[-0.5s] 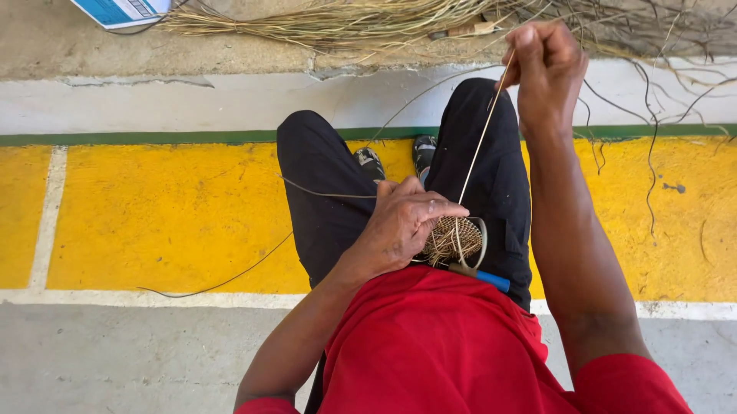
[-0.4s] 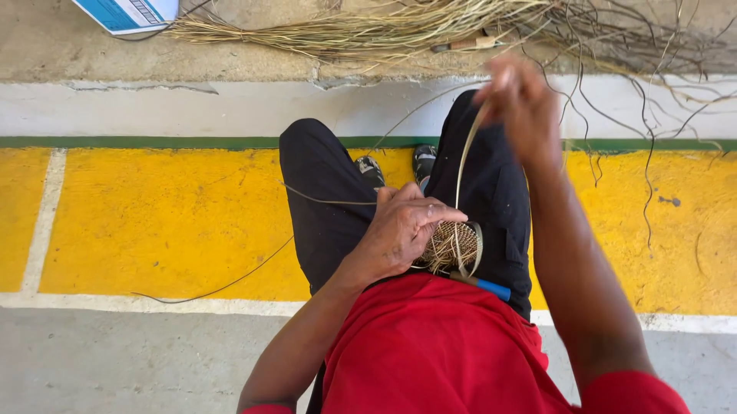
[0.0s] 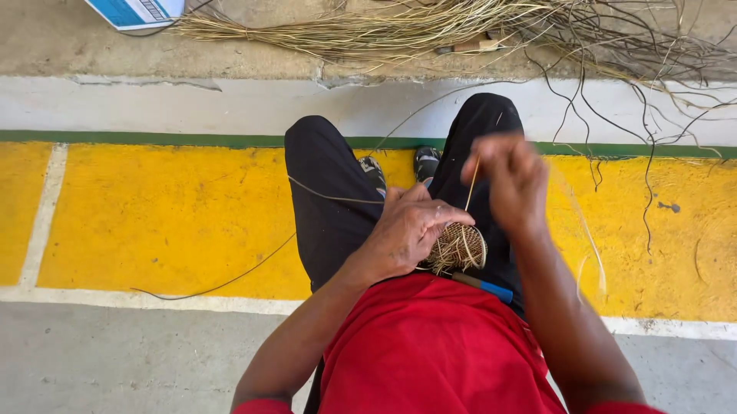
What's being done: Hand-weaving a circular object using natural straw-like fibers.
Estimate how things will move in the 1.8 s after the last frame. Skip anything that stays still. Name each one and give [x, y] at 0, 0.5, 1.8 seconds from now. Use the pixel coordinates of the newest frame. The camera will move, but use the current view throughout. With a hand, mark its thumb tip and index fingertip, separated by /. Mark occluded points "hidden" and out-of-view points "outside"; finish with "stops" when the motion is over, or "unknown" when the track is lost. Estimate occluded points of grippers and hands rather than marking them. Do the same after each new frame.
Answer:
small round woven straw piece: [454, 246] [452, 249] [440, 240]
pale straw weaving strand: [476, 173] [483, 183] [445, 199]
left hand: [443, 227]/[471, 223] [444, 228]/[466, 224] [447, 199]/[444, 197]
right hand: [484, 144]/[480, 148] [472, 180]/[470, 192] [487, 232]/[472, 225]

